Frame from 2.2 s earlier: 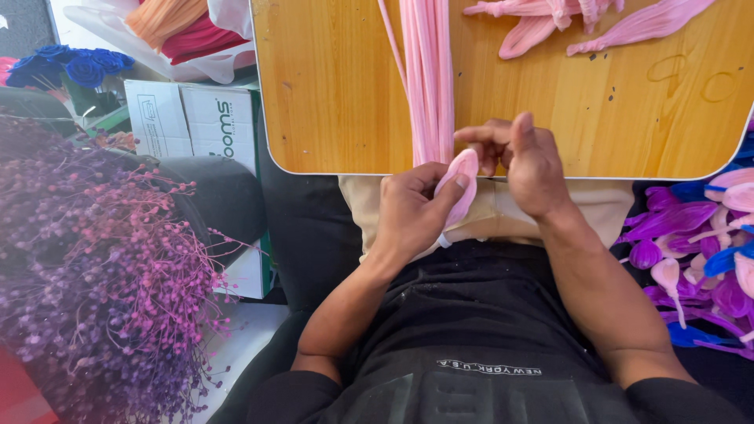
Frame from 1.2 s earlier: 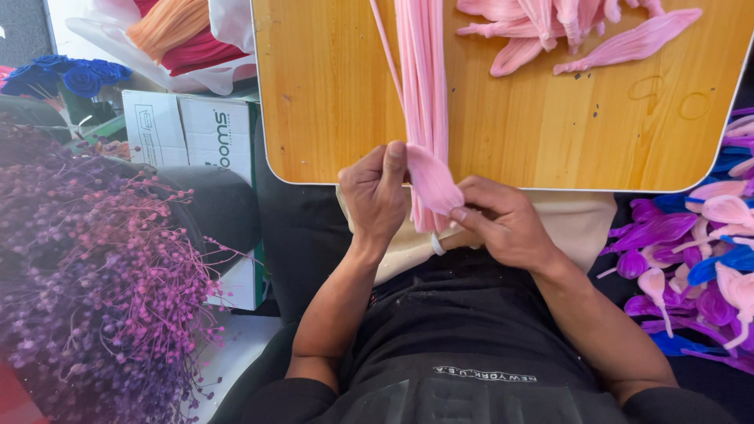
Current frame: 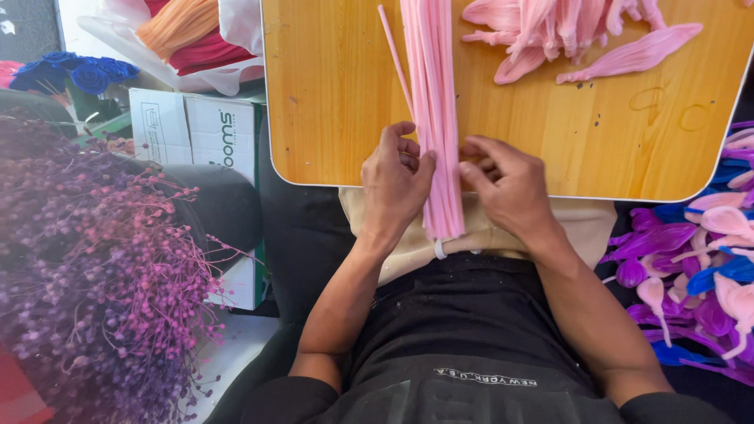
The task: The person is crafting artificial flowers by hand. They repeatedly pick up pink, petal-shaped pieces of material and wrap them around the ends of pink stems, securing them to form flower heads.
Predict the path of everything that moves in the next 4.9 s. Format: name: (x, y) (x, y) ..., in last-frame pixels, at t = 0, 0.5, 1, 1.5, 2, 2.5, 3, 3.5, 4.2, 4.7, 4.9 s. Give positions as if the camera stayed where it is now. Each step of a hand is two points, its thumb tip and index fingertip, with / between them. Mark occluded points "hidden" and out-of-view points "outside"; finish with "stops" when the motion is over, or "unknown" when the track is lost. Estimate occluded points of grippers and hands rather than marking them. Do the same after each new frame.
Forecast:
small bunch of pink pipe cleaners: hidden hidden hidden (473, 121) (445, 151) (398, 126) (415, 145) (422, 147) (438, 151) (442, 145) (453, 146)
left hand: (431, 157)/(411, 130) (437, 157)/(409, 125) (441, 149)/(406, 109) (455, 153)/(414, 106) (449, 160)/(440, 147) (420, 150)/(416, 150) (427, 153)/(421, 153) (438, 159)/(432, 156) (445, 166)/(439, 167) (447, 172)/(446, 170) (455, 177)/(455, 171)
right hand: (460, 164)/(465, 139) (460, 152)/(463, 148) (466, 146)/(465, 147) (469, 151)/(468, 146) (444, 185)/(448, 176) (463, 142)/(464, 141) (461, 146)/(462, 154) (453, 151)/(457, 143) (451, 151)/(452, 157) (497, 126)/(500, 105) (481, 151)/(478, 137)

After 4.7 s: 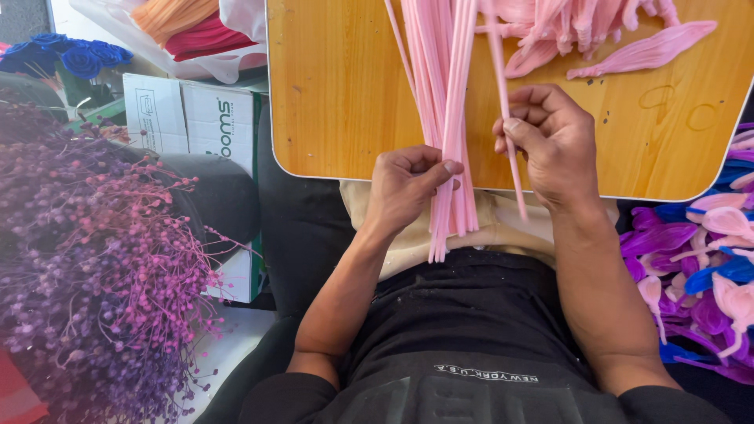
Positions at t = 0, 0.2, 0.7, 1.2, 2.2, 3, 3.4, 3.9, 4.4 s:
small bunch of pink pipe cleaners: (452, 139) (464, 139) (471, 162) (468, 173) (458, 169) (450, 170) (446, 174) stops
left hand: (457, 166)/(455, 164) (465, 171)/(464, 165) (474, 186)/(469, 165) (475, 185)/(470, 176) (459, 194)/(462, 170) (443, 180)/(447, 165) (447, 179)/(450, 172) (456, 191)/(450, 177) (454, 171)/(448, 169)
right hand: (508, 121)/(511, 99) (491, 146)/(488, 131) (462, 183)/(465, 168) (482, 178)/(431, 167) (450, 183)/(455, 186) (441, 198)/(454, 187) (462, 183)/(458, 191) (458, 186)/(458, 192) (463, 182)/(462, 189)

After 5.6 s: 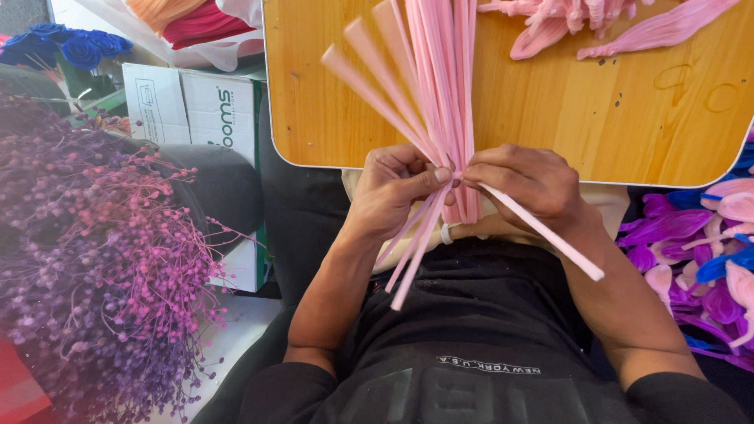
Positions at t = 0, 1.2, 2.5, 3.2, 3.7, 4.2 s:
small bunch of pink pipe cleaners: (452, 174) (457, 170) (436, 167) (443, 195) (454, 180) (447, 197)
left hand: (462, 174)/(455, 166) (455, 171)/(447, 169) (447, 168)/(436, 175) (467, 198)/(450, 202) (478, 176)/(470, 183) (417, 221)/(428, 231)
right hand: (459, 179)/(457, 179) (466, 173)/(467, 160) (436, 186)/(440, 168) (462, 217)/(486, 251) (476, 191)/(494, 211) (476, 230)/(496, 208)

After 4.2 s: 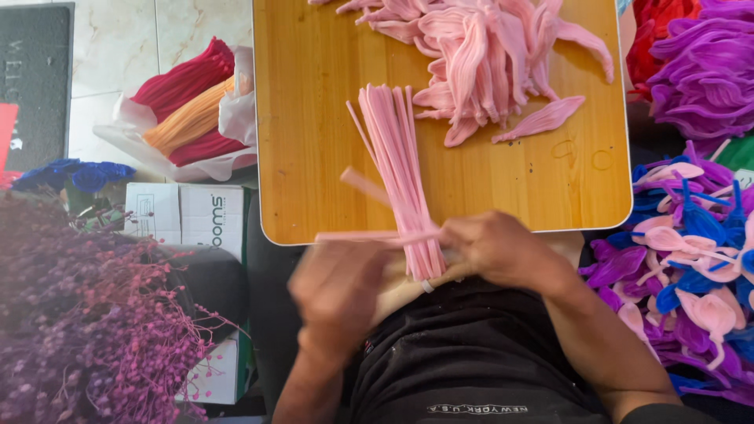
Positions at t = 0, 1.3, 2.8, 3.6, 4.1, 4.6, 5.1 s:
small bunch of pink pipe cleaners: (412, 237) (420, 219) (428, 225) (420, 225) (413, 223) (402, 210) (395, 205)
left hand: (387, 243)/(397, 251) (417, 203)/(424, 203) (417, 195)/(415, 197) (410, 198)/(413, 194) (392, 186)/(394, 188) (358, 178)/(364, 180) (345, 175)/(352, 179)
right hand: (446, 272)/(458, 250) (420, 218)/(422, 249) (419, 213)/(432, 223) (401, 220)/(410, 244) (400, 239)/(405, 264) (423, 233)/(438, 256) (429, 222)/(451, 254)

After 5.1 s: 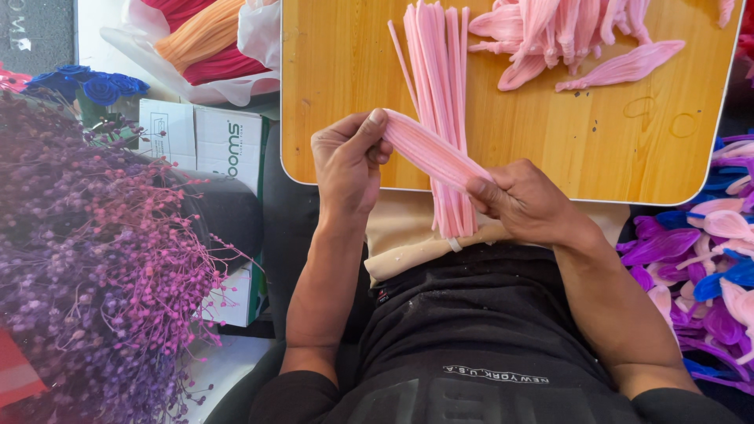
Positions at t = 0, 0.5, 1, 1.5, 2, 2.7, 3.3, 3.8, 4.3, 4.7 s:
small bunch of pink pipe cleaners: (434, 153) (445, 158) (446, 153) (487, 200) (486, 196) (487, 189) (497, 187) (484, 157) (507, 242) (498, 210)
left hand: (380, 112)/(388, 118) (402, 109)/(405, 119) (394, 117)/(383, 104) (484, 210)/(485, 202) (477, 202)/(478, 200) (475, 185)/(470, 187) (490, 189)/(491, 184) (461, 158)/(463, 174) (497, 243)/(502, 248) (482, 211)/(488, 206)
right hand: (470, 178)/(488, 216) (475, 182)/(481, 216) (486, 178)/(496, 218) (491, 203)/(512, 239) (484, 206)/(486, 186) (513, 186)/(517, 182) (494, 195)/(491, 204) (487, 158)/(487, 173) (501, 245)/(501, 224) (503, 230)/(497, 193)

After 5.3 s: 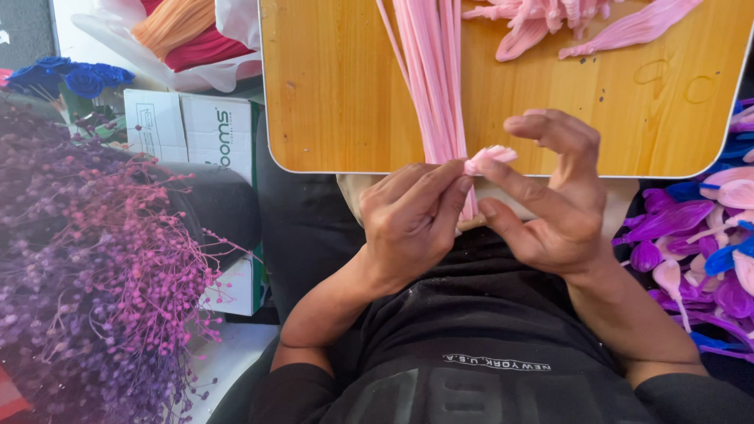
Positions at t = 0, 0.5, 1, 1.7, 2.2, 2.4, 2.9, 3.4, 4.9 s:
small bunch of pink pipe cleaners: (477, 164) (473, 161) (480, 181) (489, 190) (479, 177) (475, 173) (480, 168) (472, 162) (472, 177)
left hand: (460, 172)/(465, 164) (467, 171)/(459, 161) (476, 191)/(475, 183) (480, 194)/(478, 173) (454, 172)/(456, 178) (459, 168)/(456, 175) (469, 173)/(464, 165) (449, 163)/(457, 164) (462, 180)/(460, 179)
right hand: (485, 198)/(484, 165) (508, 176)/(518, 113) (486, 182)/(495, 170) (490, 197)/(495, 174) (508, 188)/(516, 164) (499, 176)/(502, 174) (475, 170)/(474, 185) (475, 145)/(492, 150) (488, 182)/(491, 162)

